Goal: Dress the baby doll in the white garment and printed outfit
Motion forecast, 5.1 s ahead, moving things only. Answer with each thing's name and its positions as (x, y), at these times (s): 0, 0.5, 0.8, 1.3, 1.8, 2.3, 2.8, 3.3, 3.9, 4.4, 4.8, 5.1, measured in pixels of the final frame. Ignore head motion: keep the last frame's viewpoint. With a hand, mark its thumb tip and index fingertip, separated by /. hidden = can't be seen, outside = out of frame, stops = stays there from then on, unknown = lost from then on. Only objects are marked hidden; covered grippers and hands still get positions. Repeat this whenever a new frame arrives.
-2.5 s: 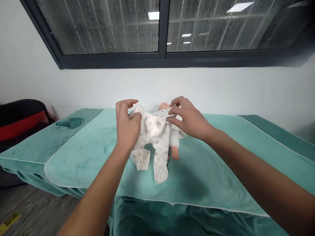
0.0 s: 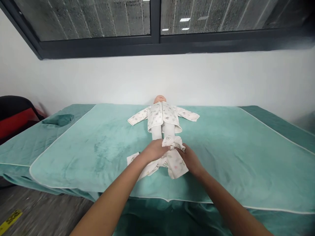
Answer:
white printed baby pants: (168, 160) (166, 146) (168, 136) (164, 141) (166, 136) (160, 138) (158, 140) (162, 139) (161, 139) (159, 139) (163, 144) (163, 153)
left hand: (174, 147)/(175, 145) (169, 137)/(170, 132) (168, 126)/(169, 123) (160, 125)/(164, 128) (165, 130)/(165, 129) (159, 121)/(159, 124) (160, 127)/(162, 124) (164, 134)/(166, 131) (161, 126)/(162, 125) (158, 123)/(157, 124) (156, 133)/(156, 132) (153, 149)/(153, 147)
right hand: (175, 148)/(177, 151) (180, 136)/(178, 136) (180, 130)/(180, 130) (166, 128)/(167, 132) (168, 127)/(167, 125) (164, 137)/(159, 132) (162, 136)/(157, 130) (165, 125)/(160, 124) (164, 129)/(159, 124) (163, 139)/(156, 132) (159, 134)/(155, 132) (159, 142)/(159, 141)

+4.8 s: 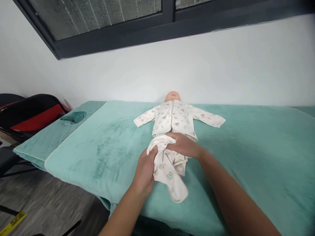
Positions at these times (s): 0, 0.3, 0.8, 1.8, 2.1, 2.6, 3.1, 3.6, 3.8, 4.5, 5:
white printed baby pants: (167, 164) (167, 175) (164, 173) (160, 162) (162, 159) (162, 161) (164, 155) (168, 154) (168, 154) (168, 154) (166, 158)
white printed baby shirt: (174, 118) (174, 118) (174, 118) (174, 118) (174, 118) (174, 118) (174, 118) (174, 118) (172, 114) (196, 120) (193, 115)
left hand: (160, 146)/(162, 142) (155, 167)/(156, 161) (158, 164)/(159, 158) (154, 136)/(155, 139) (155, 135)/(154, 136) (153, 153)/(150, 165) (152, 140)/(152, 144) (150, 131)/(151, 130) (162, 135)/(166, 128) (148, 132)/(148, 133) (154, 146)/(154, 144)
right hand: (165, 146)/(160, 142) (164, 153)/(165, 153) (167, 152)/(167, 153) (164, 153)/(163, 151) (165, 146)/(162, 144) (165, 145)/(162, 143) (168, 142)/(165, 140) (174, 132)/(175, 128) (173, 131)/(176, 129) (209, 127)/(210, 129) (182, 153)/(181, 150)

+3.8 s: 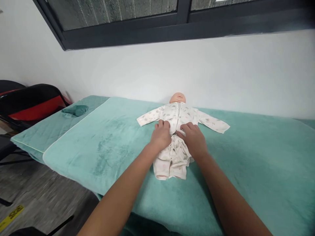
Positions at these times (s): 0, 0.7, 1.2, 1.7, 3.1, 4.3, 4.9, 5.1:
white printed baby pants: (173, 156) (173, 156) (170, 160) (171, 156) (171, 155) (173, 152) (174, 148) (174, 148)
white printed baby shirt: (178, 115) (203, 124) (198, 116) stops
left hand: (167, 136)/(170, 129) (152, 132)/(152, 133) (158, 146)/(158, 144) (159, 143)/(156, 144) (157, 137)/(154, 139) (160, 132)/(157, 135) (164, 118)/(163, 120) (165, 121)/(162, 121)
right hand: (178, 133)/(180, 131) (214, 132)/(216, 134) (187, 156)/(187, 153) (189, 141)/(188, 139) (185, 139)/(184, 139) (190, 137)/(190, 132) (191, 121)/(191, 119) (190, 120)/(187, 117)

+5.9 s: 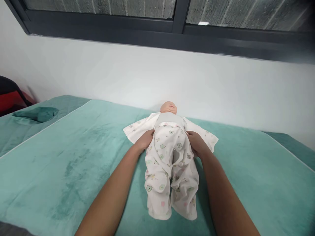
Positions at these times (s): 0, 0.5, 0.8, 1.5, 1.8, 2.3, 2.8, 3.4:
white printed baby pants: (170, 165) (170, 167) (169, 169) (168, 164) (168, 165) (167, 161) (168, 160) (169, 157)
right hand: (182, 134)/(182, 136) (182, 136)/(179, 129) (182, 137)/(181, 131) (183, 124)/(181, 127) (181, 124)/(180, 125) (179, 118)/(181, 121) (178, 119)/(179, 119) (182, 134)/(180, 134)

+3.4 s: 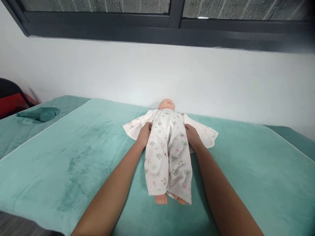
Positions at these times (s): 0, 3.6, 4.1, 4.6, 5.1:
white printed baby pants: (168, 152) (170, 153) (167, 150) (168, 152) (165, 158)
right hand: (181, 129)/(179, 129) (179, 126)/(178, 126) (186, 149)/(185, 140) (168, 198)/(163, 194) (165, 219)/(161, 220)

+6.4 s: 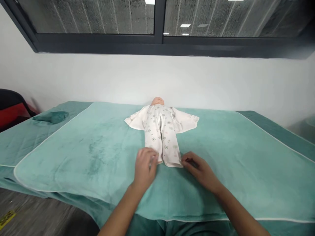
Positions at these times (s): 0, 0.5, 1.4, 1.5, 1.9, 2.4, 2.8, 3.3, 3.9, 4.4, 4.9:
white printed baby shirt: (182, 121) (182, 121) (181, 120) (180, 120) (181, 121) (180, 123) (167, 122) (159, 120) (160, 122) (160, 126) (159, 126)
left hand: (155, 157)/(157, 155) (144, 131)/(146, 129) (153, 132)/(153, 129) (153, 132)/(153, 130) (147, 137)/(147, 138) (133, 125)/(129, 125) (132, 125)/(130, 126) (136, 115)/(138, 118) (151, 108)/(153, 111) (154, 104)/(157, 105) (154, 102)/(155, 103)
right hand: (184, 162)/(182, 162) (170, 135)/(167, 133) (171, 139)/(165, 137) (171, 139)/(166, 138) (177, 140)/(173, 144) (189, 124)/(192, 126) (165, 112)/(162, 111) (162, 110)/(161, 112) (166, 108)/(165, 108) (159, 105)/(161, 108) (159, 101)/(160, 105)

